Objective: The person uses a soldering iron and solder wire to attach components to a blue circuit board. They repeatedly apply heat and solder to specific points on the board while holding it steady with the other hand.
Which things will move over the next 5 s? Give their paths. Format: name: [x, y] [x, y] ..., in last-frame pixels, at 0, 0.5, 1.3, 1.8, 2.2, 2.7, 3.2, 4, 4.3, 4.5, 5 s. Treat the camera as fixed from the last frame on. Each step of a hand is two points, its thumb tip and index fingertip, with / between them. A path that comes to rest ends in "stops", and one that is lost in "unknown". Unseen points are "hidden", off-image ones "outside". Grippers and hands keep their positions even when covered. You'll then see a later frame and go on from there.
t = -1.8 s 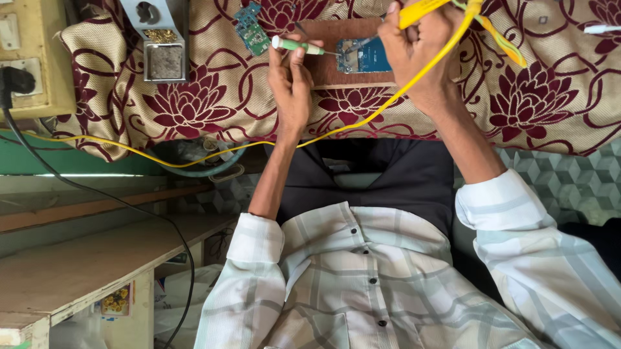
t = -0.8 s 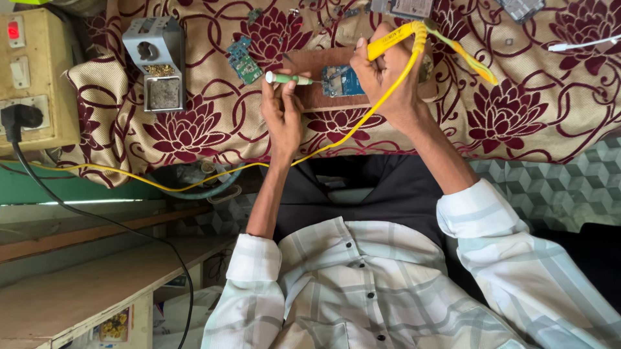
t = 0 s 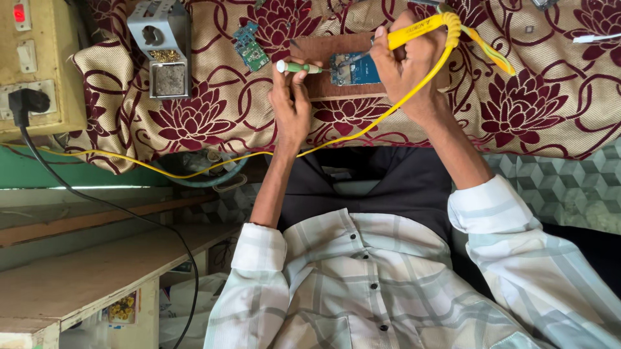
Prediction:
yellow soldering iron: [398, 38] [395, 38] [396, 41] [389, 40] [392, 43] [395, 46] [392, 50] [423, 67] [452, 69] [436, 82] [432, 83]
small green screwdriver: [303, 68] [303, 69] [298, 65] [307, 64] [320, 61] [327, 59] [318, 56] [312, 56] [312, 62] stops
left hand: [297, 72]/[298, 62] [297, 75]/[302, 63] [293, 70]/[293, 58] [303, 71]/[303, 58] [315, 75]/[321, 59] [317, 88]/[319, 54] [319, 71]/[295, 35] [313, 68]/[291, 26] [315, 68]/[290, 36] [315, 70]/[287, 34] [314, 72]/[286, 40]
right hand: [379, 32]/[396, 55] [376, 32]/[390, 55] [377, 35]/[391, 59] [371, 37]/[384, 58] [374, 39]/[387, 61] [376, 38]/[394, 59] [372, 44]/[386, 59] [415, 60]/[422, 58] [459, 67]/[451, 58] [442, 79]/[439, 69] [436, 83]/[435, 75]

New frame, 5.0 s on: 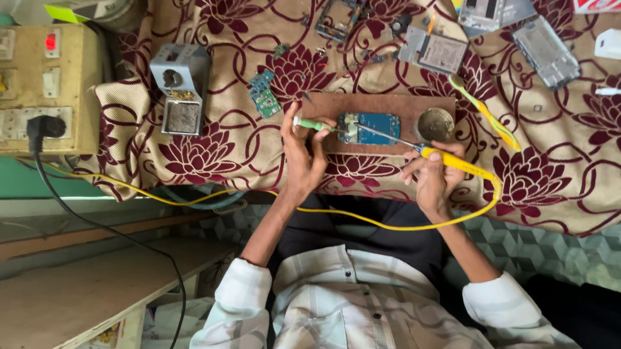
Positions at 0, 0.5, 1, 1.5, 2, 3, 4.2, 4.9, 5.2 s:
yellow soldering iron: [430, 153] [427, 147] [424, 157] [424, 155] [424, 151] [481, 147] [507, 162] [437, 148] [429, 149]
right hand: [434, 155]/[434, 146] [435, 146]/[431, 139] [428, 158]/[431, 148] [431, 156]/[430, 147] [436, 154]/[432, 145] [496, 161]/[493, 147] [525, 151]/[520, 162] [454, 147]/[444, 138] [444, 149]/[440, 141]

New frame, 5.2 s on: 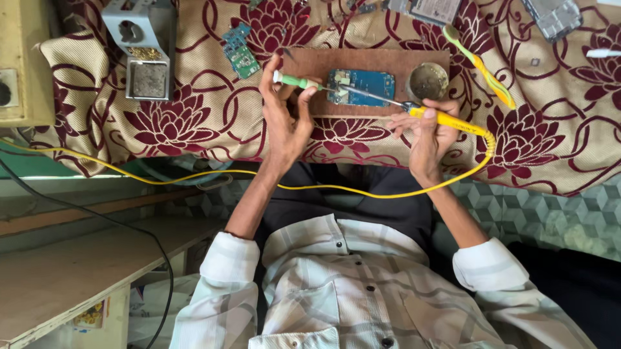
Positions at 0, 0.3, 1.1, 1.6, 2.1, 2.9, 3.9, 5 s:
yellow soldering iron: [418, 111] [419, 110] [409, 98] [397, 74] [391, 85] [398, 94] [456, 111] [506, 124]
small green screwdriver: [298, 82] [300, 81] [292, 82] [292, 77] [295, 71] [290, 70] [297, 99] [373, 96]
blue circuit board: [362, 87] [362, 87] [362, 87] [362, 87] [362, 87] [362, 87] [362, 87] [351, 81]
left hand: [310, 88]/[273, 58] [311, 87]/[274, 57] [306, 86]/[270, 57] [302, 82]/[268, 53] [303, 75]/[271, 46] [293, 81]/[252, 56] [308, 101]/[274, 73] [362, 109]/[377, 86]
right hand: [433, 110]/[429, 103] [433, 109]/[430, 102] [409, 87]/[418, 96] [380, 60]/[396, 79] [373, 74]/[393, 98] [381, 79]/[399, 91] [478, 105]/[474, 115] [530, 129]/[523, 132]

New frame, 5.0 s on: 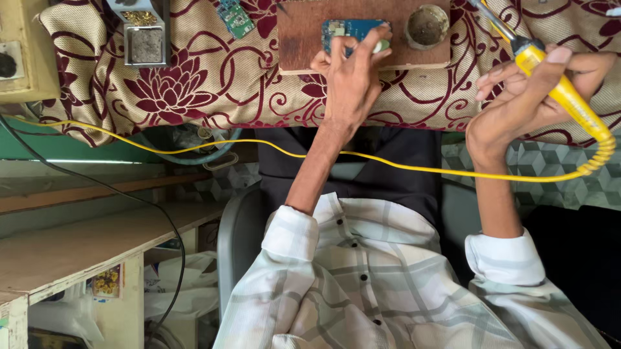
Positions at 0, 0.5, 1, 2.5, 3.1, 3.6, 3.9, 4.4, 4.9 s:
yellow soldering iron: [532, 60] [515, 63] [507, 83] [485, 54] [488, 62] [479, 65] [478, 66] [475, 67] [490, 68]
small green screwdriver: [379, 46] [302, 33] [292, 22] [282, 28] [285, 29] [283, 33] [284, 31] [282, 36] [277, 41]
left hand: [368, 63]/[383, 32] [307, 35]/[272, 11] [301, 25]/outside [286, 42]/[255, 4] [288, 45]/[258, 3] [288, 41]/[256, 6] [288, 46]/[256, 7] [287, 43]/[255, 10] [282, 50]/[250, 19]
right hand: [561, 61]/[552, 70] [508, 76]/[530, 61] [516, 98]/[515, 81] [515, 49]/[494, 47] [510, 53]/[493, 59] [506, 52]/[491, 59] [502, 53]/[487, 66] [499, 54]/[486, 63] [521, 57]/[505, 57]

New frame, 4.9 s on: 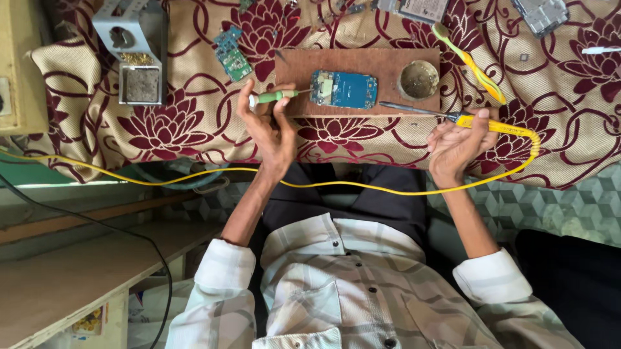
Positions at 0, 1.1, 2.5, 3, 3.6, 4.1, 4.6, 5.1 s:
yellow soldering iron: [465, 121] [452, 121] [498, 115] [484, 109] [450, 118] [454, 118] [453, 119] [446, 123]
right hand: [491, 115]/[478, 113] [470, 111]/[461, 114] [524, 112]/[509, 119] [504, 101]/[497, 112] [474, 111]/[461, 110] [477, 114]/[464, 115] [475, 112]/[464, 120] [461, 115]/[461, 121]

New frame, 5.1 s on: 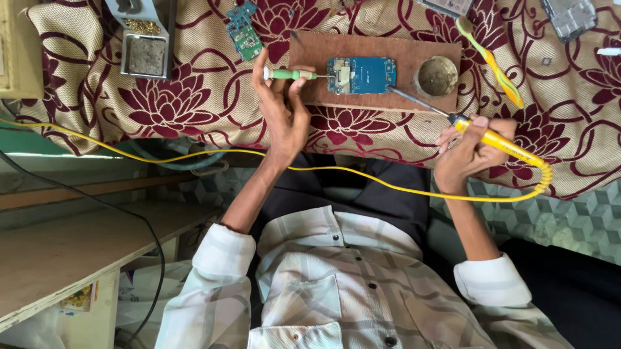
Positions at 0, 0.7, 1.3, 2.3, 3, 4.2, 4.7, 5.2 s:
yellow soldering iron: [465, 126] [470, 105] [463, 73] hidden [468, 88] [522, 108] [478, 121] [462, 123]
small green screwdriver: [292, 75] [294, 77] [296, 79] [290, 80] [298, 77] [300, 76] [296, 74] [315, 76]
left hand: [296, 80]/[266, 51] [297, 82]/[270, 53] [297, 82]/[268, 53] [295, 84]/[270, 67] [301, 81]/[281, 63] [298, 80]/[278, 54] [298, 78]/[270, 51] [318, 84]/[295, 57]
right hand: [481, 119]/[480, 125] [475, 91]/[477, 106] [447, 65]/[456, 84] unknown

